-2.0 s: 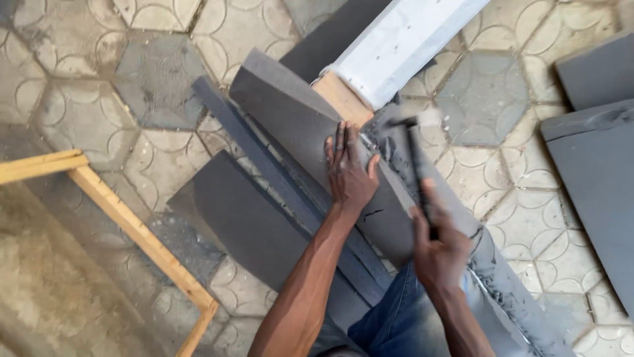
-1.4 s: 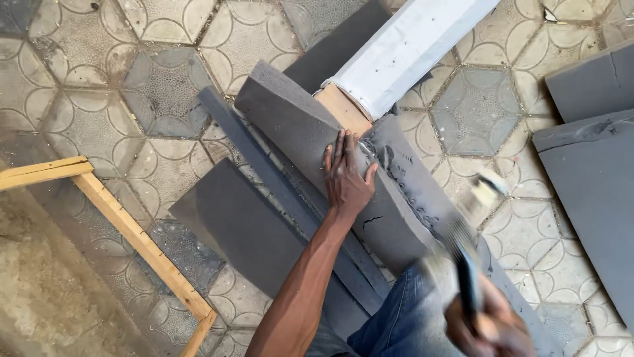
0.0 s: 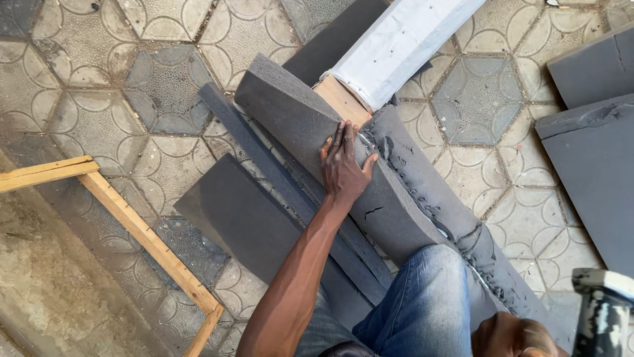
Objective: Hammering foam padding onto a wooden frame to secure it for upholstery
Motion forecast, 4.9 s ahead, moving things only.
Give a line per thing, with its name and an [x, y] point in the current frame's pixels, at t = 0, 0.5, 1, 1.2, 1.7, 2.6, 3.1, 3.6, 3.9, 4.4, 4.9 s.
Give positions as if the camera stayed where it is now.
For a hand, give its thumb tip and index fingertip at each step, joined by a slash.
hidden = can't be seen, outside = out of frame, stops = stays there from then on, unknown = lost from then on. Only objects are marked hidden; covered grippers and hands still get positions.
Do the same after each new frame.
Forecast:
black-handled metal hammer: [600, 317] [391, 163] [413, 146] [385, 163] [393, 152] [399, 144] [397, 135] stops
long thick grey foam padding strip: [398, 220] [386, 215] [387, 215] [382, 220] [403, 233] [400, 223] [409, 223] [408, 225] [408, 225] [407, 218] [406, 216]
left hand: [373, 156]/[346, 124] [369, 153]/[342, 119] [371, 154]/[343, 118] [369, 154]/[342, 119] [369, 161]/[342, 125] [383, 155]/[387, 123] [387, 143]/[392, 115] [386, 139]/[392, 112] [383, 138]/[391, 111] [381, 137]/[391, 109] [382, 135]/[395, 108]
right hand: [517, 322]/[509, 339] [395, 198]/[402, 169] [403, 198]/[422, 170] [391, 198]/[403, 178] [375, 182]/[383, 184] [375, 164]/[381, 181] [375, 155]/[381, 175] stops

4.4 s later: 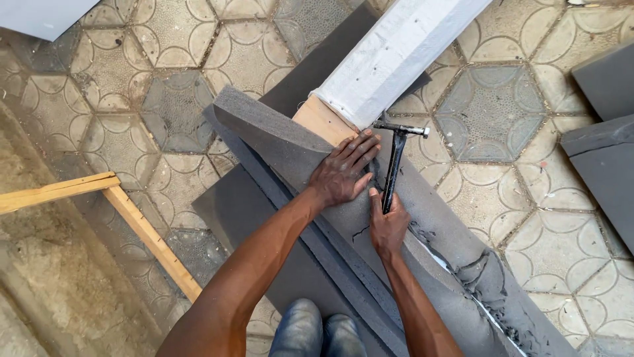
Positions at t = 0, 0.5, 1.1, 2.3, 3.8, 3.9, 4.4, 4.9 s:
black-handled metal hammer: [394, 164] [397, 167] [399, 162] [431, 223] outside [388, 312] [374, 287] [399, 305]
long thick grey foam padding strip: [408, 260] [407, 258] [415, 264] [413, 303] [408, 286] [412, 284] [407, 285] [415, 289]
left hand: [375, 175]/[381, 146] [375, 173]/[386, 144] [372, 169]/[382, 143] [393, 234]/[387, 214] [398, 213]/[410, 180] [397, 209]/[409, 179] [397, 205]/[407, 181] [396, 208]/[405, 184]
right hand: [371, 190]/[374, 209] [376, 190]/[379, 209] [379, 189]/[376, 207] [392, 232]/[397, 252] outside [365, 341]/[394, 324] [363, 309]/[380, 302] [373, 339]/[396, 321]

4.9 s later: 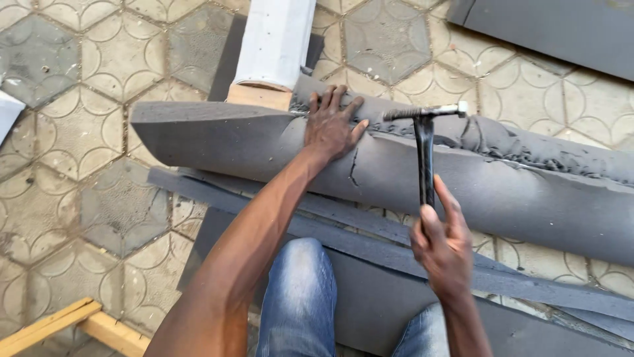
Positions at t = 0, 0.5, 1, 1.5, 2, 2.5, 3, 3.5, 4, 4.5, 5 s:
black-handled metal hammer: [425, 159] [457, 198] [386, 153] [416, 134] [371, 86] [378, 84] [381, 85] [583, 322] [387, 155] [441, 118] [452, 246]
long thick grey foam padding strip: [436, 183] [430, 187] [429, 179] [436, 178] [441, 181] [439, 175] [455, 177] [439, 183] [436, 182] [424, 179] [422, 175]
left hand: [366, 124]/[359, 102] [366, 115]/[359, 96] [366, 113]/[360, 99] [362, 113]/[357, 98] [356, 101]/[359, 92] [353, 120]/[341, 115] [358, 118]/[342, 87] [347, 120]/[331, 84] [345, 119]/[328, 83] [343, 121]/[325, 86] [339, 113]/[326, 81]
right hand: [430, 212]/[435, 179] [460, 260]/[452, 219] [394, 187]/[398, 162] [406, 177]/[420, 151] [354, 126]/[362, 123] [357, 122]/[365, 123] [372, 118]/[377, 122] outside/[514, 329] [394, 191]/[403, 158] [426, 187]/[446, 163] [477, 292]/[441, 269]

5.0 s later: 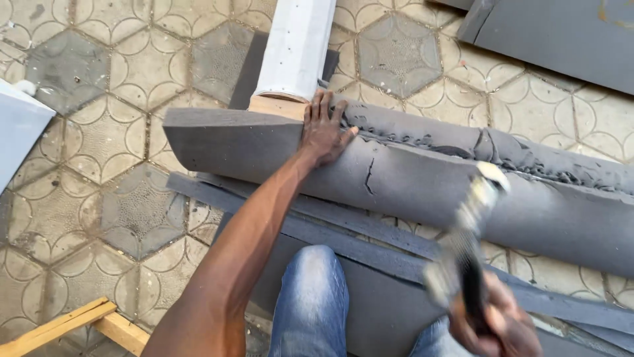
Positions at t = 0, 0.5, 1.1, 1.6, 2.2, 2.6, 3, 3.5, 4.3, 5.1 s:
black-handled metal hammer: [468, 258] [401, 168] [460, 135] [475, 249] [393, 159] [398, 137] [399, 157] [481, 258] [388, 155] [401, 172]
long thick grey foam padding strip: [436, 190] [449, 197] [437, 191] [444, 196] [450, 198] [452, 197] [451, 195] [445, 198] stops
left hand: [356, 129]/[344, 99] [359, 128]/[352, 104] [353, 125]/[348, 100] [362, 140]/[356, 109] [355, 127]/[355, 104] [352, 124]/[355, 103] [354, 127]/[357, 108] [350, 122]/[357, 109] [341, 112]/[336, 99] [335, 113]/[335, 99]
right hand: [494, 304]/[456, 280] [410, 206]/[418, 177] [427, 196]/[441, 183] [494, 312]/[461, 253] [401, 192]/[408, 164] [406, 183]/[414, 152] [411, 207]/[413, 176] [488, 311]/[475, 268] [395, 195]/[397, 163] [422, 222]/[413, 186]

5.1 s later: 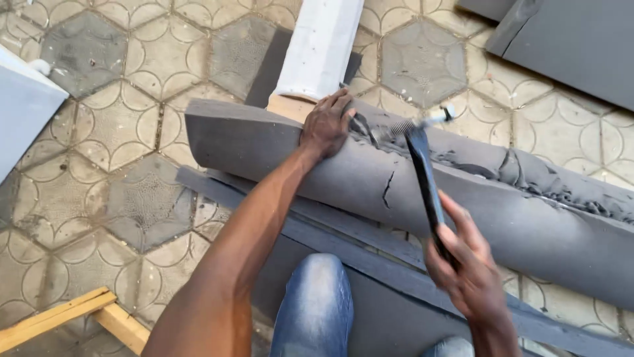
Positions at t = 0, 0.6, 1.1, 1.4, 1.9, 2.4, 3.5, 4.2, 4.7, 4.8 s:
black-handled metal hammer: [425, 178] [401, 167] [408, 144] [381, 160] outside [574, 255] [567, 204] [562, 198] [594, 189] outside
long thick grey foam padding strip: [466, 208] [462, 209] [463, 209] [452, 203] [462, 202] [478, 216] [491, 218] [494, 221] [497, 218] [501, 221]
left hand: [354, 110]/[354, 96] [346, 102]/[351, 95] [345, 99]/[352, 93] [342, 99]/[346, 92] [355, 101]/[351, 96] [496, 196]/[473, 175] [499, 202]/[482, 178] [504, 204]/[489, 182] [504, 204]/[489, 187] [503, 205]/[487, 187]
right hand: [445, 233]/[436, 194] [413, 208]/[422, 175] [415, 199]/[429, 172] [391, 193]/[398, 168] outside [572, 317]/[586, 285] [584, 244]/[588, 216] [572, 232]/[576, 205] [615, 245]/[633, 221] [633, 249]/outside

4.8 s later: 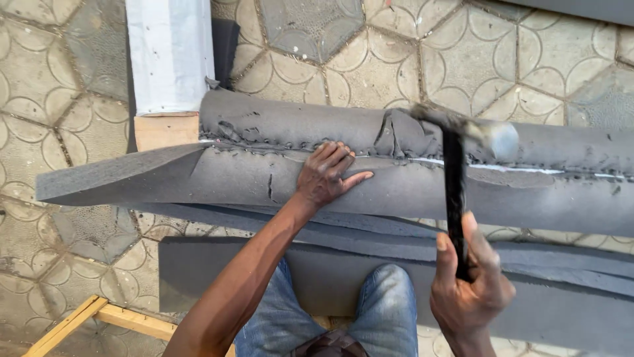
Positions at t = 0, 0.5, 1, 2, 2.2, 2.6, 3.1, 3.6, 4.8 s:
black-handled metal hammer: [455, 183] [470, 267] [391, 188] [374, 185] [393, 174] [486, 276] [531, 270] [374, 182] [471, 289]
left hand: [368, 172]/[352, 158] [365, 179]/[348, 159] [351, 188]/[339, 146] [349, 183]/[338, 153] [349, 182]/[338, 152] [349, 184]/[337, 146] [350, 183]/[334, 150] [348, 181]/[331, 152] [350, 172]/[334, 156]
right hand: [432, 234]/[454, 217] [475, 297]/[445, 257] [399, 227]/[406, 200] [392, 223]/[399, 204] [400, 224]/[411, 198] [486, 308]/[476, 293] [487, 308]/[476, 289] [387, 224]/[391, 202] [473, 325]/[462, 312]

